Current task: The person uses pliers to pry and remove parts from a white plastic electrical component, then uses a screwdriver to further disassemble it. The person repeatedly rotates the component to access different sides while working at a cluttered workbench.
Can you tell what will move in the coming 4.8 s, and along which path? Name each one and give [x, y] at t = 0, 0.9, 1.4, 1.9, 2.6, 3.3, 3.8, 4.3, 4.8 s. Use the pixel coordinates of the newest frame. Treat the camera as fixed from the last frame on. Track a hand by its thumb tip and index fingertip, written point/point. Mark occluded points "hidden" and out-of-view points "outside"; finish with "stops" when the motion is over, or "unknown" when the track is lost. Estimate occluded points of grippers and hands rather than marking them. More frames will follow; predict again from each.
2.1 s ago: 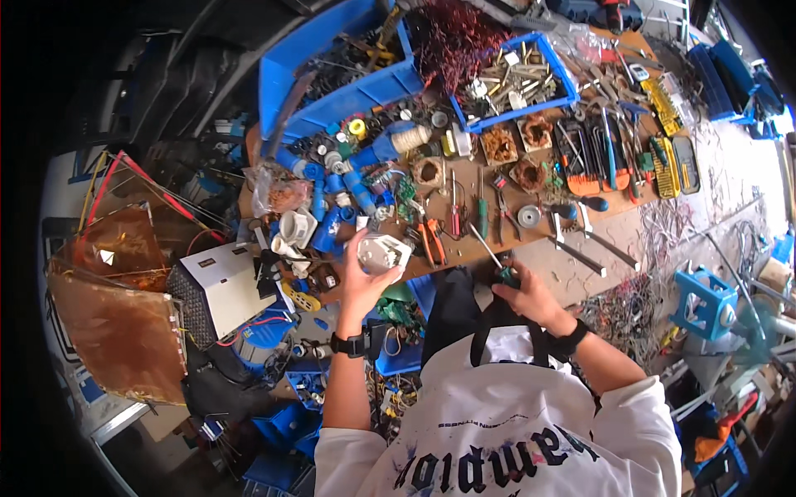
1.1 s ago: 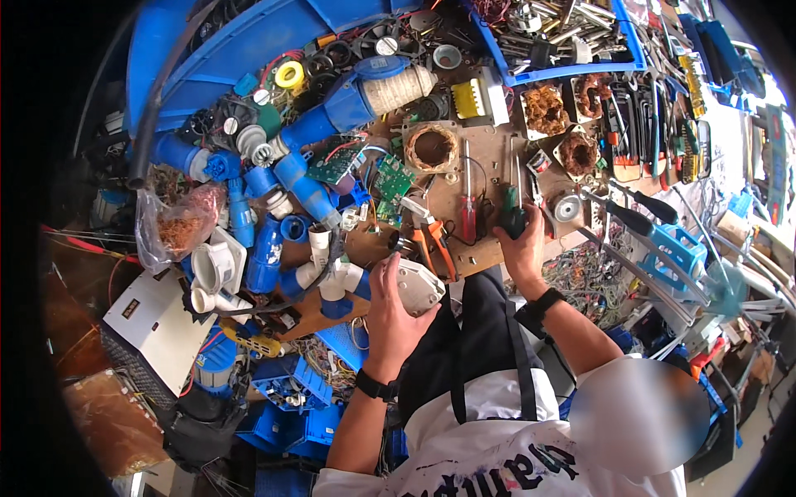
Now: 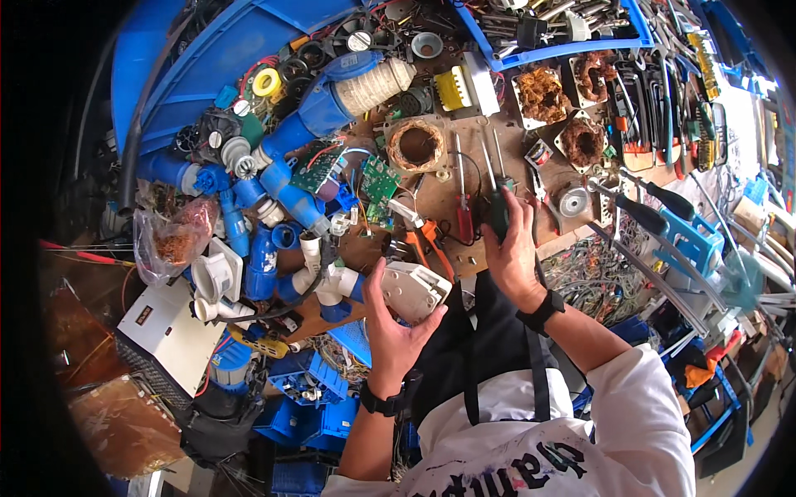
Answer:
white plastic electrical component: [413, 291] [388, 396] outside hidden hidden hidden hidden hidden hidden
large green-handled screwdriver: [506, 184] [554, 306] hidden hidden hidden hidden hidden hidden hidden
left hand: [440, 308]/[382, 262] [418, 447]/[323, 327] unknown
right hand: [492, 228]/[509, 188] [534, 360]/[524, 308] unknown

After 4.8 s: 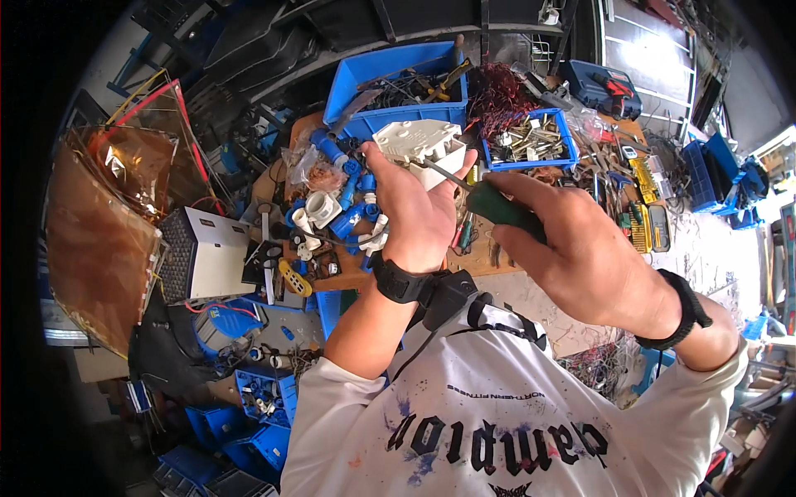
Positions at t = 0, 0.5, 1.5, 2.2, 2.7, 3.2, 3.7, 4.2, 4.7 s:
white plastic electrical component: [420, 150] [416, 153] [415, 156] [405, 147] [396, 148] [403, 151] stops
large green-handled screwdriver: [481, 198] [474, 210] [474, 192] [460, 200] [452, 201] [479, 197] [473, 212] [487, 215] [477, 205]
left hand: [365, 144]/[420, 127] [368, 144]/[412, 127] [370, 134]/[414, 131] [354, 135]/[393, 127] [347, 136]/[382, 127] [349, 134]/[389, 125] [341, 145]/[385, 128] [340, 145]/[386, 127] [333, 147]/[385, 122]
right hand: [509, 237]/[498, 189] [490, 243]/[484, 189] [490, 220]/[480, 185] [470, 228]/[465, 193] [461, 229]/[459, 194] [508, 222]/[487, 181] [502, 244]/[488, 202] [517, 238]/[500, 204] [504, 220]/[486, 208]

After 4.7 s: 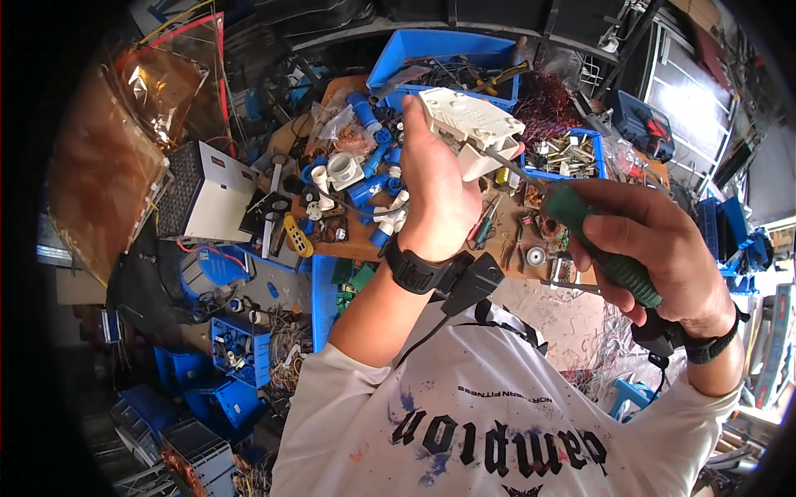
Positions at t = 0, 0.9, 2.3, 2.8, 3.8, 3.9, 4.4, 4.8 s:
white plastic electrical component: [471, 130] [453, 126] [454, 118] [471, 132] [442, 144] [438, 147] [410, 155] [363, 186]
large green-handled screwdriver: [561, 201] [566, 201] [531, 157] [517, 153] [481, 162] [472, 168] [427, 180] [423, 199]
left hand: [404, 103]/[465, 95] [410, 99]/[463, 94] [408, 92]/[462, 86] [418, 99]/[469, 93] [408, 110]/[453, 111] [400, 111]/[447, 109] [376, 120]/[416, 124] [336, 159]/[357, 160]
right hand: [592, 222]/[561, 207] [593, 244]/[575, 204] [556, 200]/[545, 163] [534, 180]/[540, 159] [482, 217]/[496, 163] [459, 256]/[486, 174] [428, 248]/[435, 192] [449, 255]/[438, 227]

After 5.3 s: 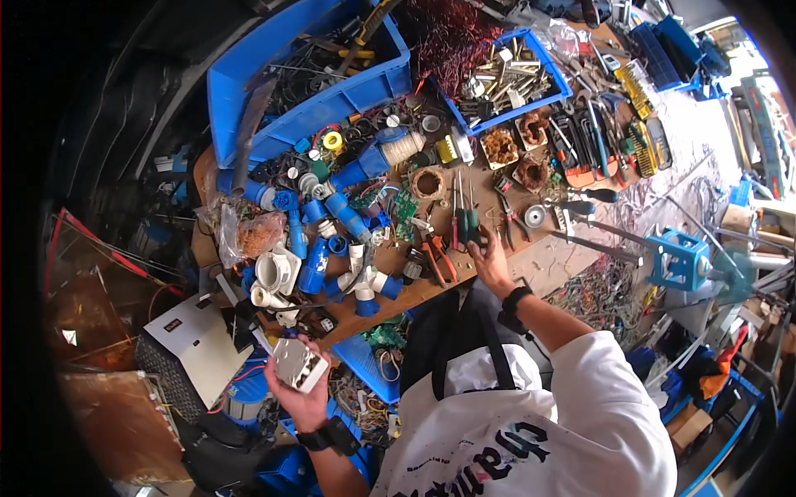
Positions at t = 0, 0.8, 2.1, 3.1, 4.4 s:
white plastic electrical component: [298, 365] [308, 369] [457, 477] outside [505, 486]
gray and red long-nose pliers: [509, 217] [512, 214] [644, 391] [644, 470] [645, 479]
left hand: [267, 357]/[289, 338] [280, 370]/[300, 337] outside/[439, 373] outside/[534, 441] outside/[524, 421]
right hand: [476, 242]/[487, 226] [505, 223]/[519, 215] [626, 409]/[588, 365] [651, 453]/[592, 446] [644, 465]/[647, 442]

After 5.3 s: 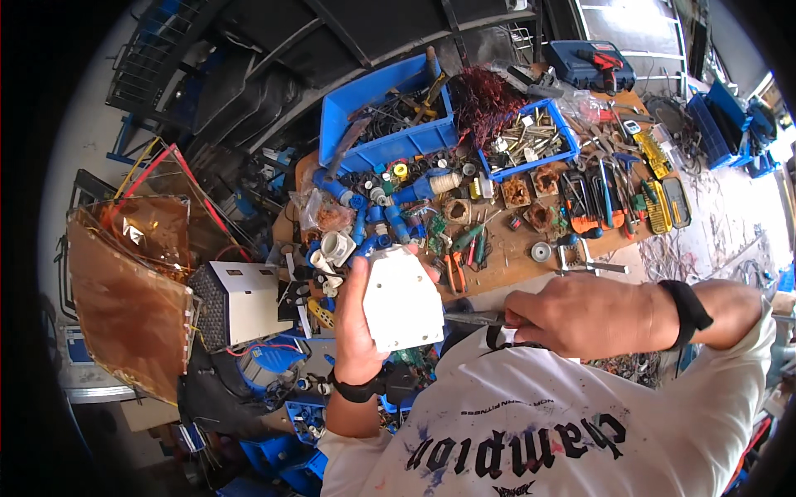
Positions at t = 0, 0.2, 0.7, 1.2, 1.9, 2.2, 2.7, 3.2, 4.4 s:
white plastic electrical component: [403, 301] [407, 299] [402, 291] [402, 282] [413, 247] [428, 248] [423, 252] [419, 248] [403, 233]
gray and red long-nose pliers: [494, 321] [495, 316] [500, 332] [501, 331] [502, 298] [501, 294] [493, 300] [490, 293] [474, 268]
left hand: [352, 261]/[415, 249] [357, 255]/[418, 247] [348, 248]/[416, 233] [353, 240]/[415, 223] [356, 230]/[401, 211] [367, 234]/[414, 215] [368, 241]/[406, 219] [365, 243]/[399, 220] [359, 228]/[396, 206]
right hand: [525, 340]/[524, 321] [533, 332]/[532, 311] [519, 358]/[533, 354] [511, 357]/[533, 359] [515, 329]/[523, 321] [505, 322]/[509, 321] [492, 318]/[515, 330] [489, 312]/[511, 325] [473, 286]/[488, 296]

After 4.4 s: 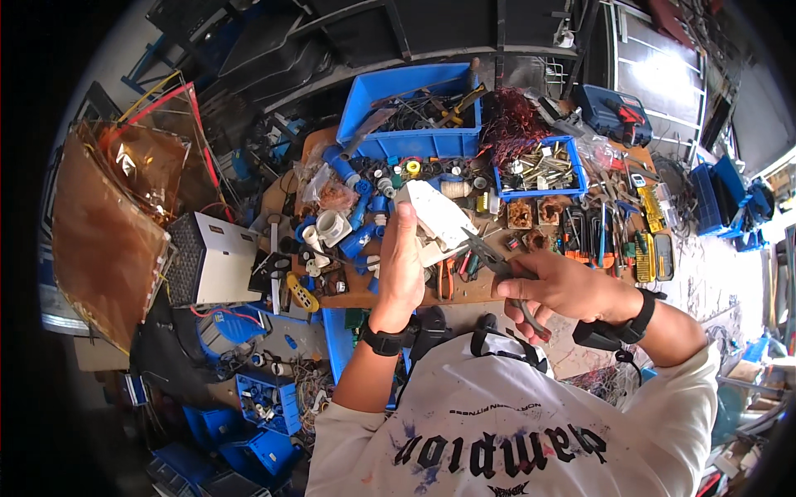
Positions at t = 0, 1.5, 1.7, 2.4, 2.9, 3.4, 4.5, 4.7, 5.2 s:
white plastic electrical component: [435, 222] [392, 258] [392, 254] [398, 237] [391, 236] [369, 239] [339, 230] [346, 230] [347, 225]
gray and red long-nose pliers: [502, 270] [476, 287] [473, 280] [467, 250] [448, 243] [418, 245] [402, 255] [408, 249] [413, 242]
left hand: [399, 205]/[431, 196] [408, 308]/[376, 225] [409, 303]/[375, 223] [414, 265]/[395, 217] [404, 260]/[388, 219] [379, 258]/[369, 228] [300, 230]/[348, 209] [310, 231]/[356, 209] [328, 245]/[361, 208]
right hand: [500, 285]/[508, 299] [476, 306]/[502, 318] [471, 300]/[496, 310] [466, 266]/[486, 271] [447, 255]/[464, 264] [413, 256]/[429, 270] [409, 279]/[421, 276] [418, 274]/[431, 269] [433, 270]/[453, 266]

